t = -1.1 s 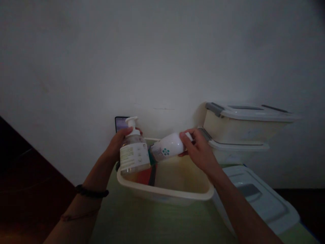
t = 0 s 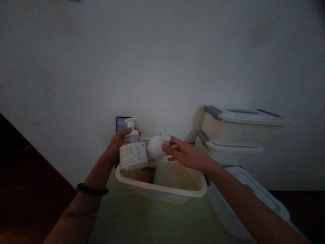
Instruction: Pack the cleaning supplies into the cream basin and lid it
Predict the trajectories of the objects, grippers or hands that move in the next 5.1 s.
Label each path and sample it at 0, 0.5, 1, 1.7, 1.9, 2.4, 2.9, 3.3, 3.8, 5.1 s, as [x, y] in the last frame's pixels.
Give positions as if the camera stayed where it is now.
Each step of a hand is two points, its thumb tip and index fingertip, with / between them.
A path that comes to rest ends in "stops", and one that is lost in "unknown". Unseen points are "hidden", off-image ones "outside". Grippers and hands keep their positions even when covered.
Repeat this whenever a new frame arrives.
clear soap pump bottle: [133, 152] [132, 152] [132, 152] [135, 157] [136, 159] [114, 142] [121, 158] [123, 159] hidden [177, 149]
white bottle with teal label: [156, 149] [159, 135] [167, 166] [173, 160] [173, 166] [175, 155] [184, 166] [179, 176] [173, 179] [172, 170]
cream plastic basin: [161, 175] [161, 175] [161, 175] [163, 180] [164, 183] [165, 176] [178, 179] [184, 177] [179, 175] [184, 174]
left hand: [133, 131]/[139, 134] [130, 129]/[137, 132] [129, 130]/[135, 132] [137, 134]/[142, 136] [137, 134]/[141, 138] [108, 119]/[114, 122] [127, 153]/[130, 146] [127, 158]/[132, 145] unknown
right hand: [162, 148]/[157, 144] [155, 139]/[165, 125] [158, 164]/[162, 145] [161, 151]/[164, 137] [159, 161]/[157, 144] [169, 159]/[162, 133] [173, 165]/[168, 143] [167, 181]/[158, 161] [163, 187]/[158, 164] [215, 124]/[211, 132]

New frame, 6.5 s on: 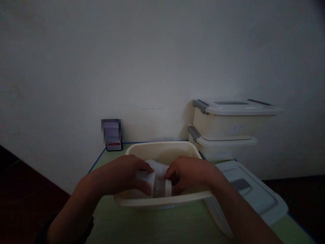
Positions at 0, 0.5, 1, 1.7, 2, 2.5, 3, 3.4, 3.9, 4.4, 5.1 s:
clear soap pump bottle: [156, 186] [153, 186] [140, 190] [141, 185] [141, 187] [141, 184] [140, 184] [138, 182] [138, 187] [133, 189] [124, 192]
left hand: [151, 192]/[154, 175] [149, 184]/[153, 174] [131, 178]/[134, 172] [146, 164]/[147, 167] [139, 190]/[148, 174] [137, 193]/[150, 170] [138, 193]/[147, 171] [146, 190]/[152, 170] [146, 172]/[150, 174] [143, 172]/[142, 182] [139, 174]/[136, 182]
right hand: [174, 194]/[169, 191] [176, 196]/[173, 187] [175, 155]/[172, 147] [163, 152]/[161, 148] [178, 167]/[171, 152] [175, 185]/[166, 177] [166, 179]/[167, 173] [163, 174]/[164, 172] [165, 180]/[161, 179] [190, 149]/[185, 153] [182, 157]/[183, 155]

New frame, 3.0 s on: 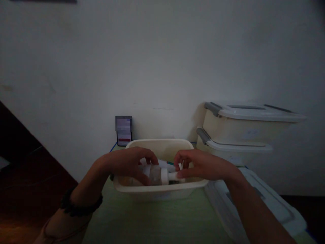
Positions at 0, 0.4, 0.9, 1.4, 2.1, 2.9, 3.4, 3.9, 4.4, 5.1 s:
clear soap pump bottle: [154, 176] [152, 173] [152, 178] [148, 179] [139, 180] [150, 173] stops
white pump head with long tube: hidden hidden hidden hidden [200, 167] [186, 154] [192, 144] [190, 140] [186, 144] [201, 130]
left hand: [149, 185]/[157, 166] [157, 183]/[162, 166] [157, 166]/[160, 170] [154, 166]/[152, 176] [150, 168]/[147, 175] [155, 132]/[159, 138] [140, 110]/[143, 117] [151, 120]/[140, 117] [163, 131]/[160, 121] [154, 127]/[153, 133]
right hand: [176, 175]/[176, 170] [173, 170]/[174, 168] [175, 176]/[170, 175] [200, 150]/[194, 154] [190, 158]/[191, 156] [180, 152]/[180, 162] [189, 148]/[176, 135] [183, 148]/[179, 136] [180, 156]/[173, 141] [195, 137]/[189, 127]

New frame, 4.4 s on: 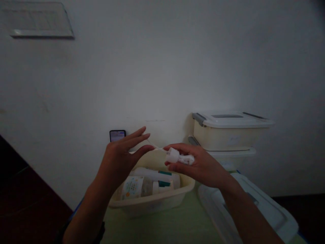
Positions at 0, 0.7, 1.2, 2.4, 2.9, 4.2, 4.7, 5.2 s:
white pump head with long tube: [174, 156] [187, 142] [171, 162] [190, 145] [188, 145] [179, 160] stops
left hand: [153, 146]/[150, 136] [146, 141]/[145, 147] [147, 144]/[145, 143] [158, 185]/[166, 175] [154, 182]/[162, 177] [153, 148]/[150, 149] [154, 148]/[152, 148] [154, 146]/[153, 147]
right hand: [169, 168]/[163, 154] [181, 150]/[176, 140] [168, 169]/[156, 150] [186, 144]/[183, 141] [184, 145]/[180, 141] [174, 167]/[165, 155] [174, 166]/[167, 157] [175, 164]/[167, 153]

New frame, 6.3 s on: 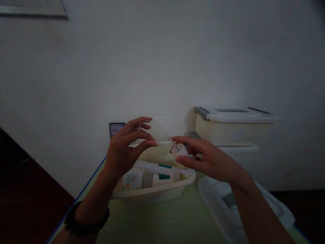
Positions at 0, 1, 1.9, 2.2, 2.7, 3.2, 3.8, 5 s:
white pump head with long tube: [180, 150] [175, 155] [171, 154] [171, 152] [171, 151] [174, 150] [170, 153] [170, 151]
left hand: [156, 141]/[154, 143] [155, 152]/[158, 152] [157, 146]/[152, 130] [158, 144]/[151, 133] [158, 143]/[148, 125] [143, 137]/[142, 130] [153, 163]/[160, 142] [150, 161]/[155, 138]
right hand: [176, 159]/[168, 141] [171, 167]/[165, 148] [166, 161]/[162, 147] [168, 154]/[161, 143] [168, 154]/[162, 143] [169, 148]/[167, 148] [168, 157]/[164, 149] [169, 155]/[165, 149]

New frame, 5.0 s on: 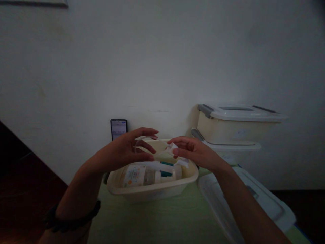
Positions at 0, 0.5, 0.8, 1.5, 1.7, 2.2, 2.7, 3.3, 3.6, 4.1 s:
white pump head with long tube: [173, 148] [172, 147] [173, 144] [173, 144] [172, 142] [176, 140] [173, 134] [173, 132] stops
left hand: [153, 157]/[158, 135] [146, 156]/[150, 133] [151, 139]/[154, 145] [157, 136]/[158, 144] [159, 136]/[158, 143] [155, 138]/[155, 144] [159, 141]/[152, 145] [163, 139]/[158, 140] [168, 144]/[159, 142] [171, 146]/[161, 143]
right hand: [172, 152]/[168, 146] [173, 147]/[167, 144] [174, 143]/[168, 138] [173, 152]/[167, 140] [172, 150]/[167, 137] [175, 153]/[166, 136] [178, 142]/[171, 137] [179, 137]/[171, 133] stops

